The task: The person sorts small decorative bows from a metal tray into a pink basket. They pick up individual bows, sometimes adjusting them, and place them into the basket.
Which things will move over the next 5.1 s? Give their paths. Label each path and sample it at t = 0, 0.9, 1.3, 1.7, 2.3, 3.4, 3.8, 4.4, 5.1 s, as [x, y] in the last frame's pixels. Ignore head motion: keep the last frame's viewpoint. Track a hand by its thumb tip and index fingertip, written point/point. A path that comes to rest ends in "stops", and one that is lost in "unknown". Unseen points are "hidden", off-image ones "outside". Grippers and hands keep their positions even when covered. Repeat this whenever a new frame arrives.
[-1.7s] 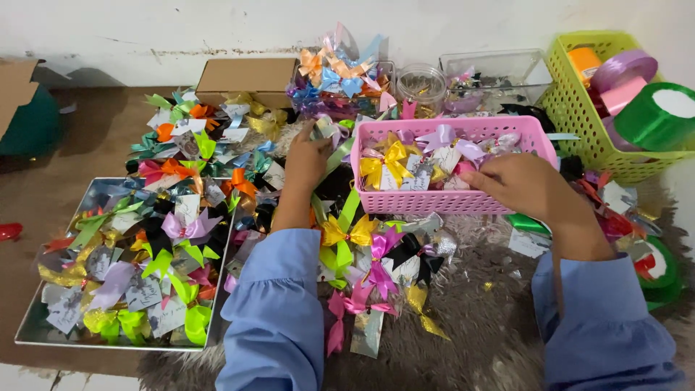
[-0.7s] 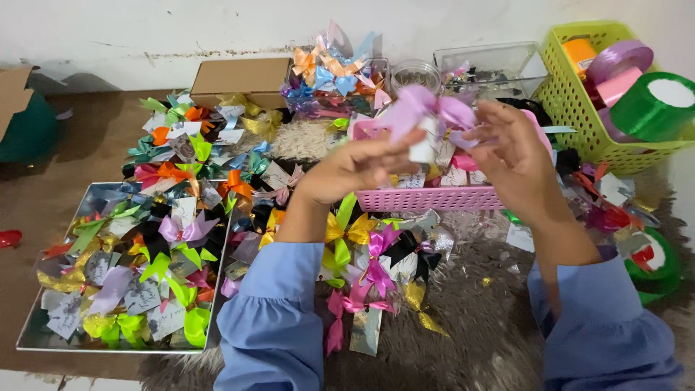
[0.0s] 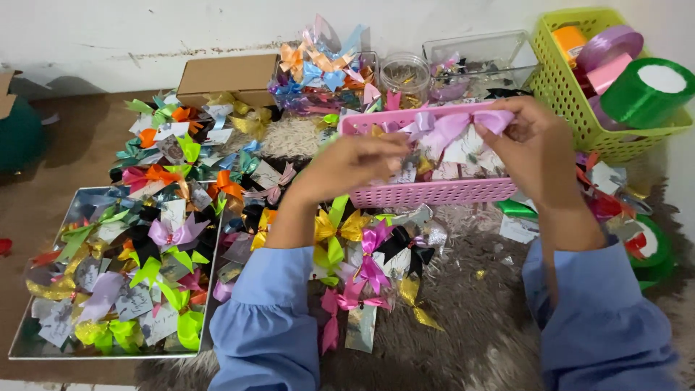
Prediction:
lilac bow with tag: [465, 127] [438, 153] [426, 155] [481, 143] stops
teal bow with tag: hidden hidden hidden [232, 59] [367, 75] [457, 90] [558, 82] [588, 183] hidden
light green bow: [150, 110] [155, 106] [157, 105] [207, 47] [330, 72] [368, 98] [371, 87] [426, 104] [523, 170]
orange bow with tag: [186, 118] [185, 116] [185, 115] [241, 83] [315, 112] [355, 137] [361, 133] [407, 152] [406, 127]
black bow with tag: hidden hidden hidden hidden [355, 149] [387, 163] [408, 167] stops
left hand: [398, 167]/[414, 151] [218, 105]/[179, 87] [188, 132]/[175, 117] [226, 95]/[245, 73] [331, 141]/[341, 102] [365, 159]/[372, 123] [379, 162]/[378, 122] [413, 174]/[431, 133] [406, 140]/[422, 108]
right hand: [478, 130]/[484, 116] [450, 162]/[443, 151] [447, 158]/[442, 153] [425, 197]/[423, 186] [431, 179]/[431, 162] [487, 97]/[481, 84] [593, 83]/[582, 74] [453, 127]/[452, 116] [539, 115]/[538, 97]

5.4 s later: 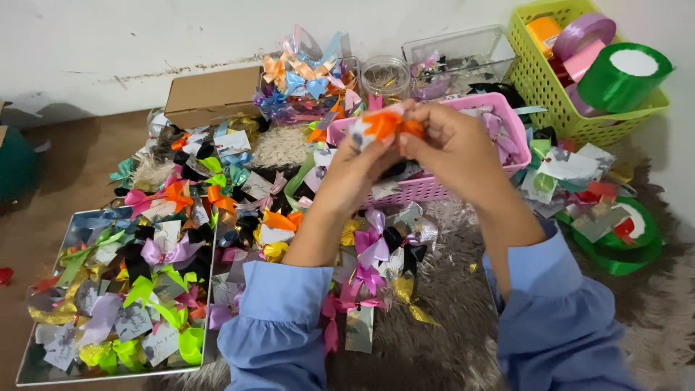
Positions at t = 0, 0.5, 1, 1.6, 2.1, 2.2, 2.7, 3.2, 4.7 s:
orange bow with tag: [391, 126] [401, 121] [402, 122] [382, 125] [359, 142] stops
black bow with tag: [387, 169] [387, 169] [387, 169] [387, 169] [358, 178] [362, 173] [369, 176] [383, 122] [375, 134]
left hand: [387, 137]/[390, 118] [394, 140]/[382, 117] [400, 142]/[384, 115] [309, 118]/[305, 104] [363, 188]/[367, 175] [361, 180]/[366, 174] [322, 145]/[327, 136] [349, 172]/[350, 162] [376, 144]/[377, 123]
right hand: [399, 144]/[402, 127] [408, 136]/[416, 103] [410, 123]/[418, 106] [403, 124]/[404, 111] [372, 158]/[372, 166] [375, 150]/[373, 160] [388, 178]/[383, 169] [413, 144]/[401, 122] [407, 127]/[414, 110]

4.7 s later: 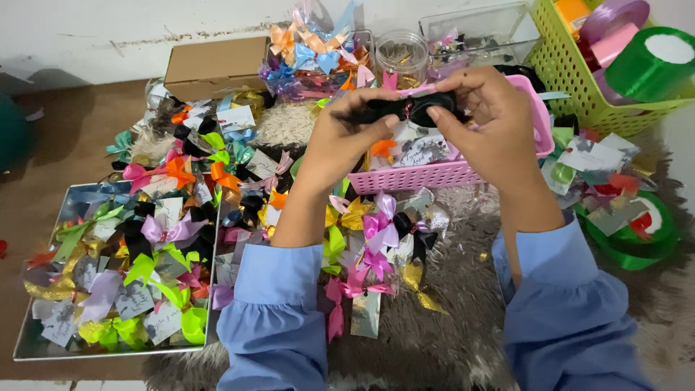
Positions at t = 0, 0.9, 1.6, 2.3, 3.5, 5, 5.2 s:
black bow with tag: [406, 110] [410, 118] [420, 133] [409, 145] [405, 120] [459, 92] [609, 71]
left hand: [397, 123]/[398, 100] [401, 130]/[405, 108] [400, 143]/[418, 124] [398, 143]/[418, 126] [400, 111]/[394, 117] [416, 127]/[395, 122] [390, 111]/[388, 93]
right hand: [431, 107]/[441, 88] [420, 118]/[418, 97] [433, 104]/[431, 112] [431, 111]/[421, 113] [422, 107]/[422, 106] [494, 93]/[489, 95] [642, 76]/[635, 77]

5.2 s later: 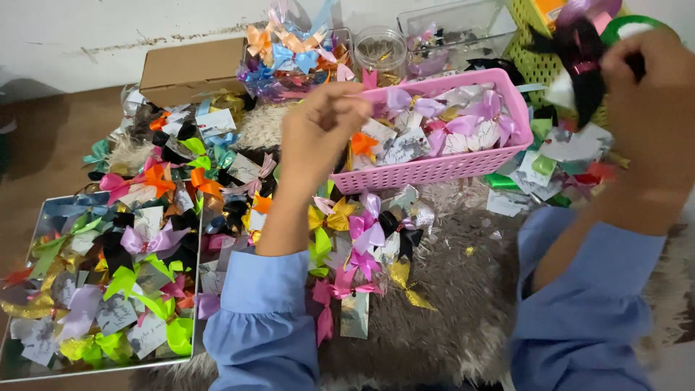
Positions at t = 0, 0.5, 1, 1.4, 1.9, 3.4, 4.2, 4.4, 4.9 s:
black bow with tag: [580, 63] [558, 117] stops
black bow with tag: hidden [313, 103] [336, 86] [355, 101] [366, 125] stops
orange bow with tag: [205, 184] [205, 184] [205, 184] [205, 184] [205, 184] [205, 184] [205, 184] [215, 176] [289, 97]
left hand: [365, 111]/[363, 92] [300, 115]/[293, 112] [317, 104]/[320, 95] [349, 126]/[352, 130] [353, 129]/[344, 137] [380, 236]/[374, 227] [208, 183]/[214, 156] [216, 180]/[221, 166] [287, 78]/[280, 73]
right hand: [614, 66]/[608, 67] [591, 60]/[599, 39] [384, 169]/[399, 153] [388, 189]/[393, 160] stops

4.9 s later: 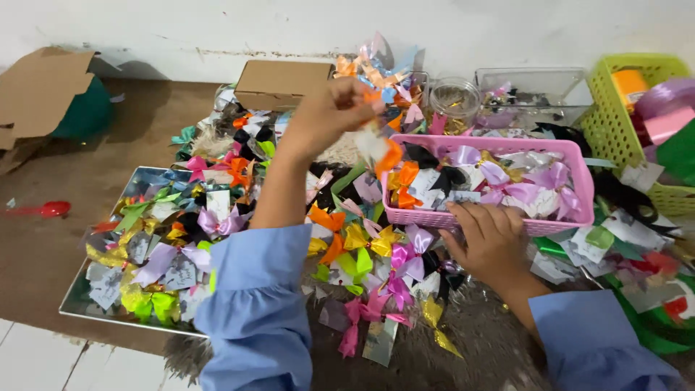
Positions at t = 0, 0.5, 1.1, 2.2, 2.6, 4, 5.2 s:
metal tray of bows: [165, 248] [165, 248] [165, 248] [165, 248] [165, 248] [165, 243] [246, 216]
orange bow with tag: [380, 130] [478, 181] [504, 180] [495, 175] [499, 180] stops
left hand: [380, 113]/[372, 107] [495, 182]/[487, 164] [487, 189]/[481, 163] [469, 208]/[449, 188] [472, 216]/[434, 213] [297, 180]/[279, 174] [378, 253]/[366, 216]
right hand: [441, 231]/[451, 202] [454, 235]/[495, 202] [502, 203]/[510, 206] [479, 213]/[483, 183] [470, 200]/[484, 211] [425, 271]/[427, 246] [425, 276]/[423, 270]

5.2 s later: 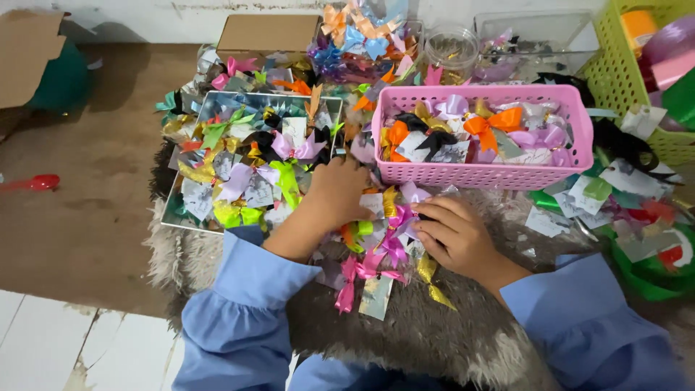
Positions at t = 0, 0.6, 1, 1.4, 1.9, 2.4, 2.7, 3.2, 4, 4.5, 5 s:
lilac bow with tag: [295, 146] [295, 146] [295, 146] [295, 146] [278, 140] [304, 121] [300, 83] [328, 92] [379, 115] [403, 119] [397, 121]
left hand: [371, 215]/[358, 178] [366, 199]/[333, 170] [379, 209]/[354, 184] [332, 168]/[329, 169] [281, 148]/[267, 118] [281, 115]/[277, 101] [286, 110]/[278, 101] [303, 110]/[296, 109] [356, 139]/[363, 126] [402, 194]/[399, 141] [402, 192]/[399, 137]

